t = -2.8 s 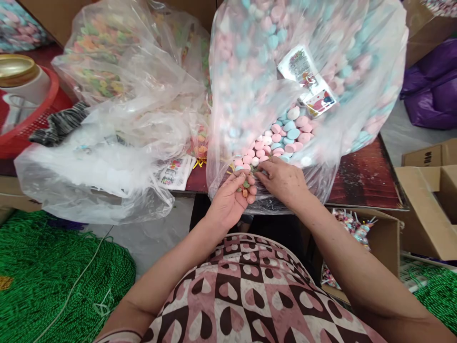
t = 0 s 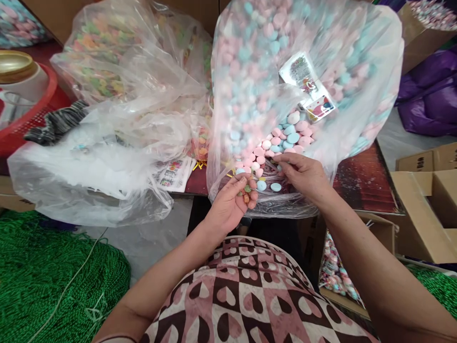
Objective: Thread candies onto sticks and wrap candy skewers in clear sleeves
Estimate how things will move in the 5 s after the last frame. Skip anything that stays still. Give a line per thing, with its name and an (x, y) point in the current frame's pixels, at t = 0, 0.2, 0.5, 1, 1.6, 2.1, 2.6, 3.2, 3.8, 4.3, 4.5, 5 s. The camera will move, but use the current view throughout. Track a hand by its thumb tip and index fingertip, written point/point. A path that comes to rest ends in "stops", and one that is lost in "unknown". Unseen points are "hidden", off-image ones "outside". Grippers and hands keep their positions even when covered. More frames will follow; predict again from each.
handful of green and orange gummy candies: (247, 193) (247, 193) (247, 194) (247, 194) (248, 195) (247, 194) (247, 195) (246, 193) (245, 192) (234, 187) (232, 184) (232, 183)
left hand: (249, 179)/(250, 177) (249, 179)/(250, 177) (248, 179)/(249, 177) (249, 179)/(250, 178) (249, 180)/(250, 178) (248, 179)/(250, 177) (248, 180)/(250, 177) (247, 179)/(250, 177) (246, 178)/(248, 175) (235, 174)/(235, 171) stops
right hand: (280, 162)/(271, 158) (276, 167)/(267, 164) (278, 168)/(272, 162) (281, 164)/(284, 162) (280, 161)/(273, 157) (280, 163)/(277, 162) (278, 161)/(276, 163) (295, 172)/(288, 170) (299, 183)/(288, 183) (295, 193)/(286, 191) (296, 191)/(284, 188) (309, 165)/(298, 158)

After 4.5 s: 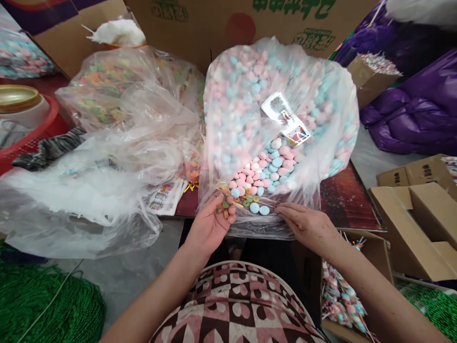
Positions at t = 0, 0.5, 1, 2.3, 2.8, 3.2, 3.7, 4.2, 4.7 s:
handful of green and orange gummy candies: (224, 207) (223, 205) (221, 204) (223, 206) (224, 207) (222, 206) (177, 215) (163, 182) (161, 177)
left hand: (225, 196)/(225, 193) (225, 194)/(225, 191) (223, 192)/(223, 188) (223, 194)/(224, 191) (225, 194)/(225, 191) (220, 190)/(225, 192) (174, 195)/(183, 195) (160, 166)/(166, 163) (161, 158)/(167, 157)
right hand: (286, 211)/(275, 208) (295, 186)/(286, 179) (308, 176)/(314, 163) (302, 180)/(302, 179) (283, 179)/(280, 169) (258, 180)/(254, 173) (225, 155)/(221, 150) (193, 156)/(194, 157) (189, 178)/(187, 177)

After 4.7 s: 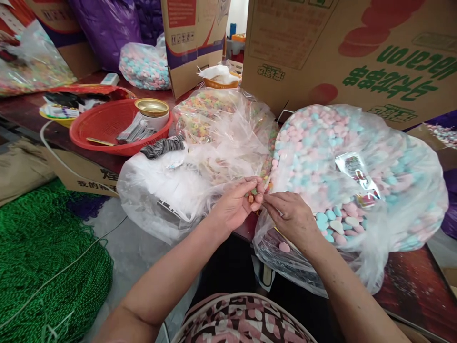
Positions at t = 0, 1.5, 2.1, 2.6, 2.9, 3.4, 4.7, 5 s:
left hand: (260, 181)/(262, 181) (289, 177)/(295, 176) (271, 191)/(272, 188) (280, 176)/(284, 179) (272, 176)/(272, 170) (270, 162)/(277, 157) (323, 225)/(358, 229) (333, 227)/(370, 231)
right hand: (266, 201)/(259, 199) (278, 195)/(276, 198) (277, 199)/(276, 202) (281, 198)/(278, 201) (282, 198)/(279, 202) (283, 184)/(279, 184) (317, 248)/(300, 222) (335, 241)/(326, 215)

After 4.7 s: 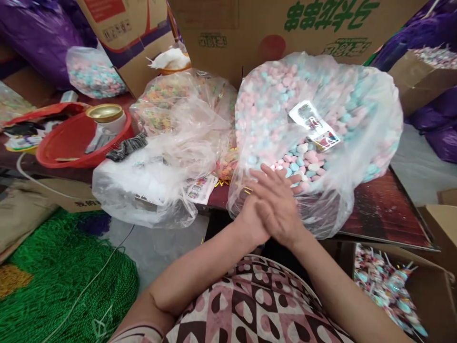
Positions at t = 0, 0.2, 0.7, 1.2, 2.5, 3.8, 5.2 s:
clear plastic bag of white sticks: (144, 188) (144, 188) (144, 188) (144, 188) (150, 195) (151, 195) hidden
left hand: (269, 177)/(299, 171) (274, 175)/(305, 170) (256, 196)/(264, 188) (162, 197)/(154, 183) unknown
right hand: (257, 196)/(244, 179) (278, 187)/(268, 167) (320, 198)/(315, 187) unknown

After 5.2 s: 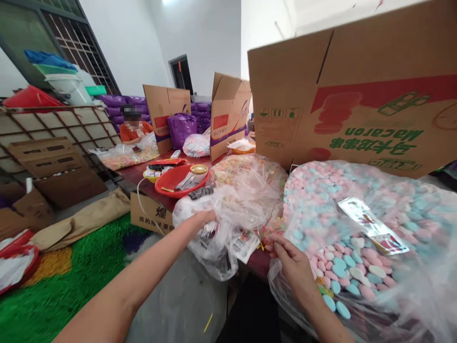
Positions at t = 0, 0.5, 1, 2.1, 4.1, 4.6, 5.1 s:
bundle of white sticks: hidden hidden hidden (274, 262) (402, 289) stops
right hand: (274, 239)/(269, 235) (267, 246)/(263, 242) (264, 247)/(261, 244) (292, 263)/(271, 255) (376, 295)/(388, 279) (418, 320)/(408, 307) (412, 310)/(404, 320)

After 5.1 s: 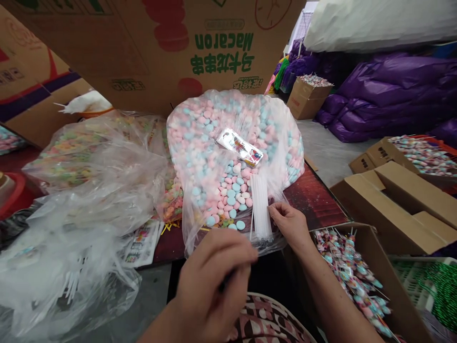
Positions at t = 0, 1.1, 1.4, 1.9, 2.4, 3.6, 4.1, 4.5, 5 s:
single white stick: hidden hidden (243, 248) (243, 253) (251, 235) (239, 227) (238, 222) (239, 225) (282, 241)
left hand: (238, 258)/(252, 250) (231, 223)/(238, 215) (225, 218)/(233, 207) (229, 224)/(231, 213) (222, 214)/(219, 214) (230, 222)/(229, 217) (229, 223)/(230, 223) (231, 225)/(232, 225) (232, 247)/(236, 228)
right hand: (269, 205)/(269, 212) (259, 212)/(255, 211) (238, 245)/(232, 247) (238, 252)/(234, 249) (258, 244)/(252, 231) (248, 226)/(245, 228) (242, 217)/(241, 224) (243, 221)/(240, 226) (280, 229)/(271, 239)

